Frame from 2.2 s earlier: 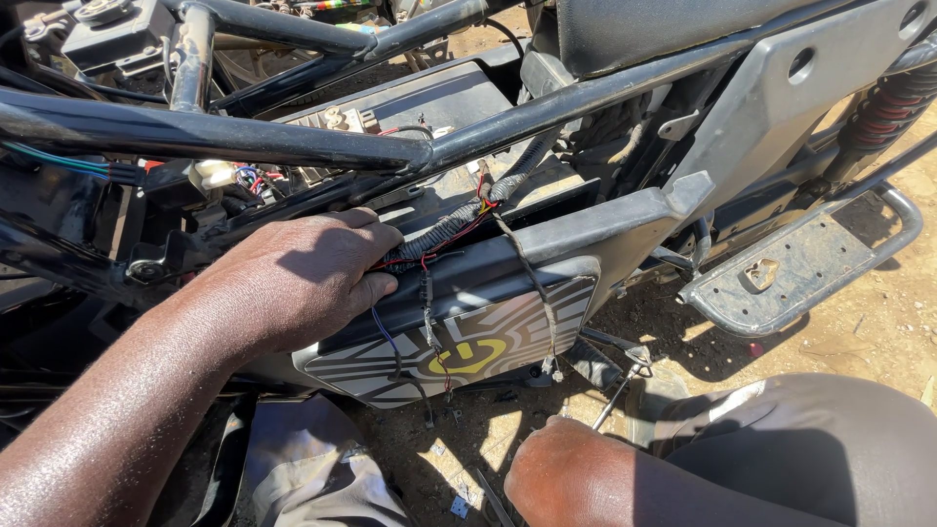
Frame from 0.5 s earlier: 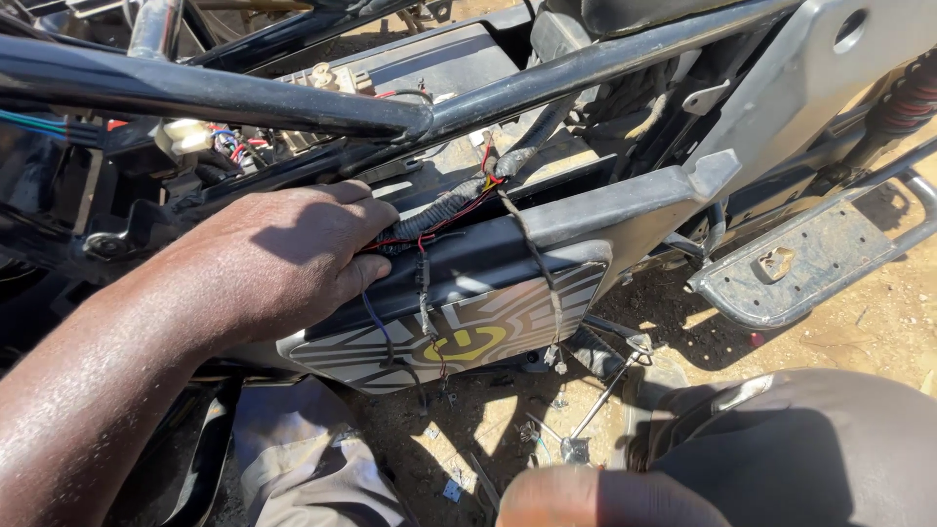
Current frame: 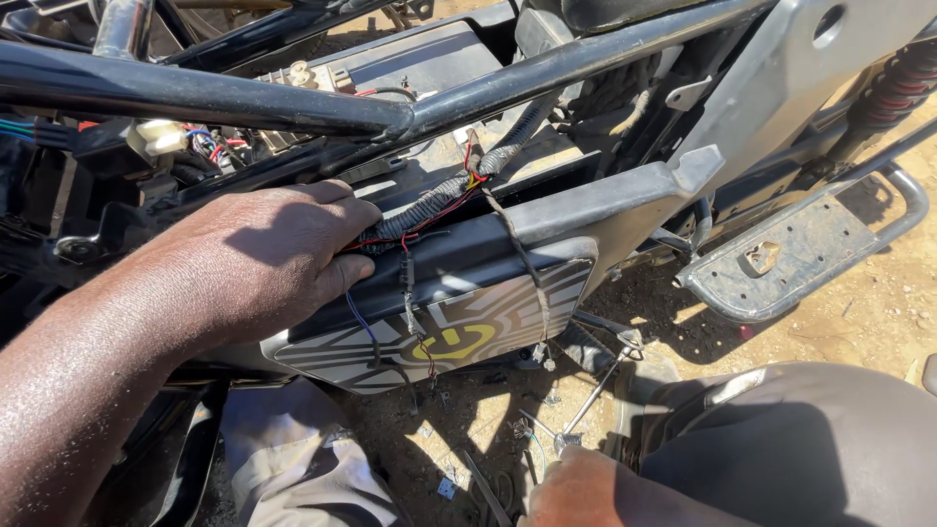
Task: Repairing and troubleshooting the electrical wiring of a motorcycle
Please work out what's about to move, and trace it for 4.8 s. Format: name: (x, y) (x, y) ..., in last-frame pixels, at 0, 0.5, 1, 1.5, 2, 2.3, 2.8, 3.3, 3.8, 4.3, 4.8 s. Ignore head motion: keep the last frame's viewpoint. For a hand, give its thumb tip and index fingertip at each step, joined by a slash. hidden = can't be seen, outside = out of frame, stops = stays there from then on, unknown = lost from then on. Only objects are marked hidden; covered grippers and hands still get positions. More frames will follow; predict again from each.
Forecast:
wiring harness in grey corrugated sleeve: (417, 214) (417, 217) (414, 215) (413, 216) (411, 220) (407, 215) (404, 213) (410, 211) (344, 218) (336, 226) (350, 229)
left hand: (368, 269)/(358, 244) (370, 269)/(362, 240) (368, 270)/(360, 239) (366, 269)/(359, 238) (294, 246)/(364, 222) (292, 262)/(333, 240) (294, 265)/(312, 246) (323, 259)/(358, 226) (295, 239)/(342, 216) (246, 235)/(290, 221) (298, 247)/(288, 232)
right hand: outside/(536, 520) outside outside outside outside outside/(504, 524) outside/(492, 521) (383, 373)/(359, 361) (366, 231)/(334, 235) (335, 238)/(348, 231) (362, 255)/(359, 225)

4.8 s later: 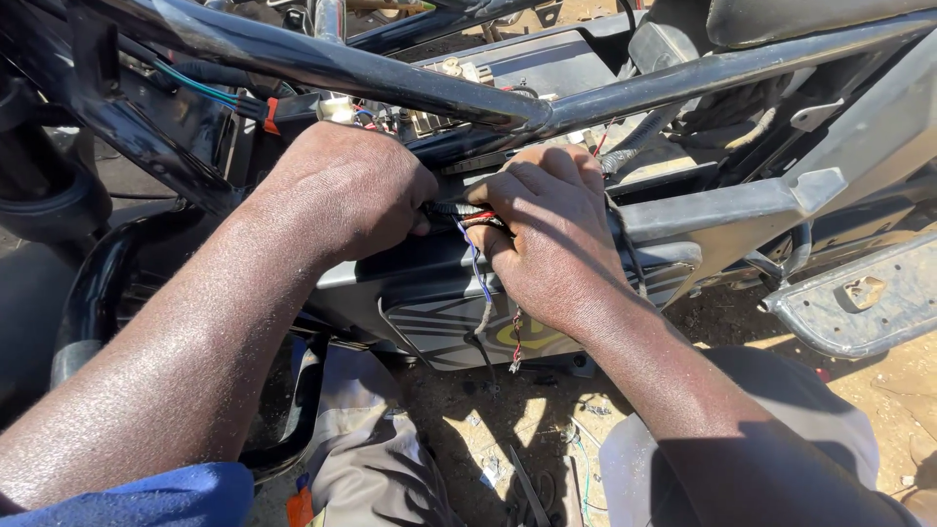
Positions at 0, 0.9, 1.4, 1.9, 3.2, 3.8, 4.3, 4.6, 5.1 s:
wiring harness in grey corrugated sleeve: (468, 212) (474, 212) (482, 209) (477, 209) (467, 210) (569, 191) (530, 205) (501, 208) (539, 207)
left hand: (421, 223)/(410, 210) (422, 222)/(410, 205) (433, 211)/(417, 206) (419, 210)/(419, 211) (418, 216)/(398, 217) (404, 203)/(394, 217) (429, 226)/(407, 215) (394, 225)/(359, 224) (422, 225)/(409, 213)
right hand: (478, 237)/(482, 209) (473, 233)/(478, 209) (475, 228)/(484, 206) (474, 230)/(483, 205) (467, 219)/(471, 198) (461, 216)/(453, 215) (597, 165)/(589, 148) (560, 201)/(535, 161) (588, 176)/(580, 173)

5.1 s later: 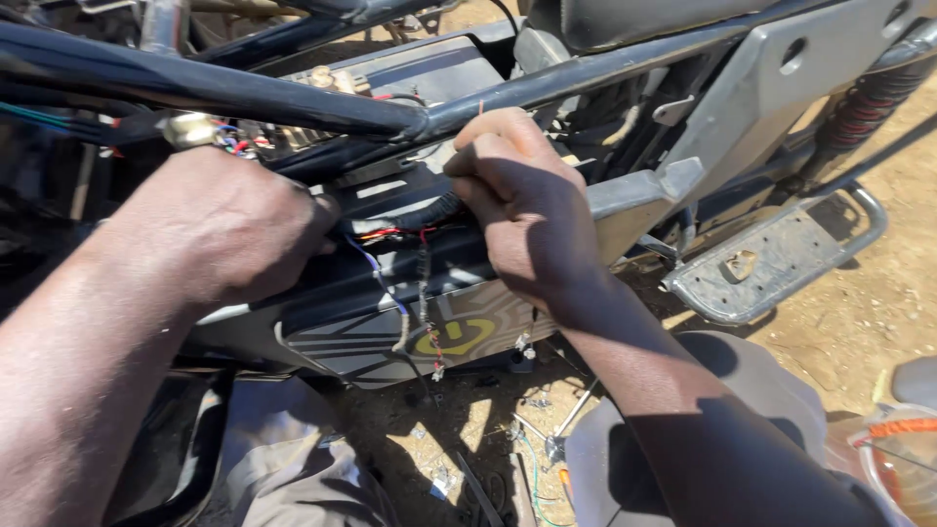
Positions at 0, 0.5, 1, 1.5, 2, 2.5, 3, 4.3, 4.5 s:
wiring harness in grey corrugated sleeve: (425, 217) (420, 217) (446, 200) (407, 222) (383, 227) (385, 226) (410, 210) (410, 214) (418, 216)
left hand: (311, 245)/(297, 233) (316, 304)/(347, 226) (313, 243)/(357, 242) (303, 246)/(353, 241) (300, 242)/(354, 236) (299, 243)/(347, 241) (298, 244)/(346, 248) stops
right hand: (460, 183)/(448, 181) (461, 198)/(447, 187) (449, 265)/(366, 218) (477, 231)/(392, 187) (433, 244)/(363, 193) (436, 234)/(388, 211) (454, 249)/(388, 225) (407, 236)/(390, 223) (454, 181)/(469, 165)

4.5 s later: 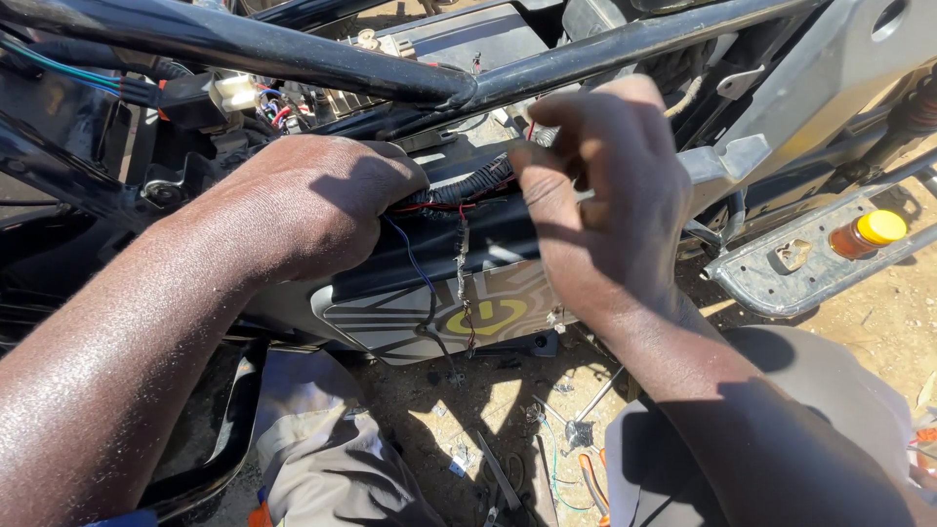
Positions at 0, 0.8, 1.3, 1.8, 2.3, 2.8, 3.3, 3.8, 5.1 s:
left hand: (345, 221)/(392, 213) (343, 219)/(384, 211) (345, 218)/(383, 210) (348, 213)/(389, 209) (349, 216)/(391, 206) (353, 214)/(391, 210) (343, 215)/(387, 211) (361, 218)/(408, 210) (335, 227)/(371, 228)
right hand: (519, 148)/(539, 129) (516, 125)/(509, 124) (501, 132)/(514, 121) (499, 133)/(503, 126) (501, 130)/(507, 122) (485, 151)/(507, 194) (606, 284)/(621, 293) (845, 253)/(862, 192) (842, 236)/(850, 217)

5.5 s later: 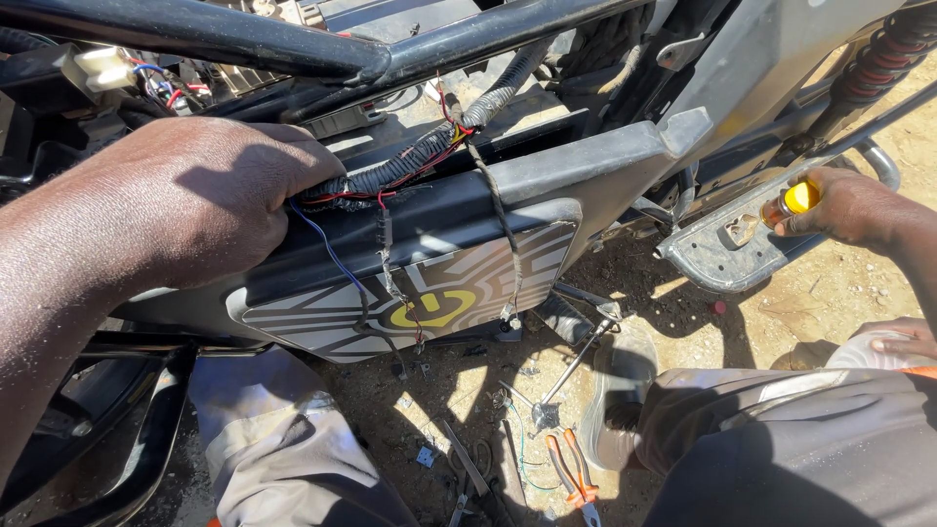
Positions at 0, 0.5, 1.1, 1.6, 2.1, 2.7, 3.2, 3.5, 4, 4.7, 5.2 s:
small amber jar with yellow lid: (791, 205) (786, 200) (790, 202) (790, 199) (713, 249) (586, 334) (571, 335) (555, 351) (565, 346) (566, 318) (563, 318)
left hand: (250, 213)/(317, 207) (253, 214)/(308, 207) (254, 217)/(314, 208) (245, 218)/(309, 213) (240, 218)/(311, 205) (248, 213)/(313, 200) (243, 214)/(304, 206) (247, 210)/(298, 204) (254, 210)/(313, 197) stops
right hand: (779, 232)/(796, 198) (798, 227)/(778, 188) (766, 218)/(799, 208) (809, 213)/(771, 176) (733, 272)/(679, 233) (606, 367)/(568, 325) (565, 366)/(540, 320) (571, 387)/(518, 323) (580, 382)/(532, 315) (570, 316)/(544, 293) (560, 306)/(532, 295)

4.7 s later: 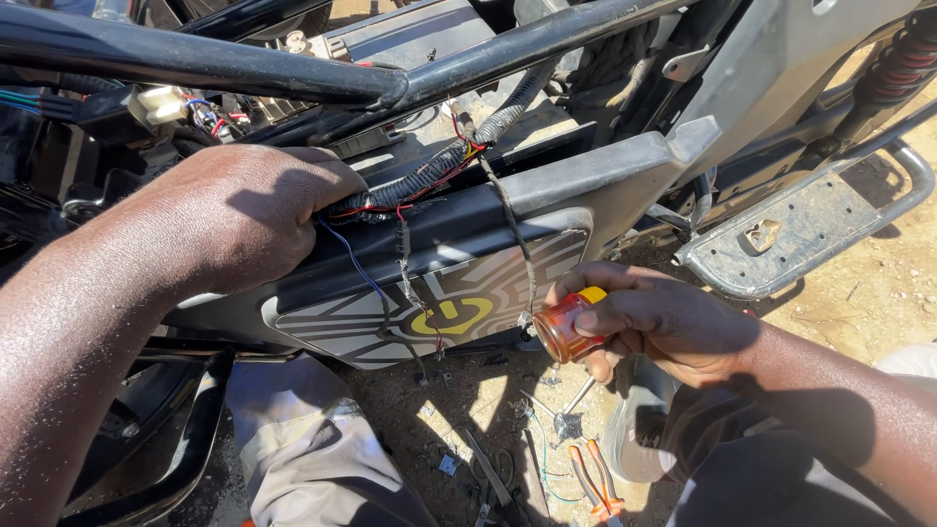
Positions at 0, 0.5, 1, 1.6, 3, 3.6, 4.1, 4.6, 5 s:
small amber jar with yellow lid: (572, 325) (569, 325) (501, 348) (492, 352) (552, 313) (515, 343) (549, 336) (632, 322) (825, 201)
right hand: (579, 324)/(554, 302) (569, 314)/(543, 304) (513, 395)/(474, 334) (500, 394)/(458, 339) (531, 374)/(521, 323) (530, 338)/(481, 312) (535, 397)/(518, 357) (639, 334)/(609, 303) (802, 225)/(815, 183)

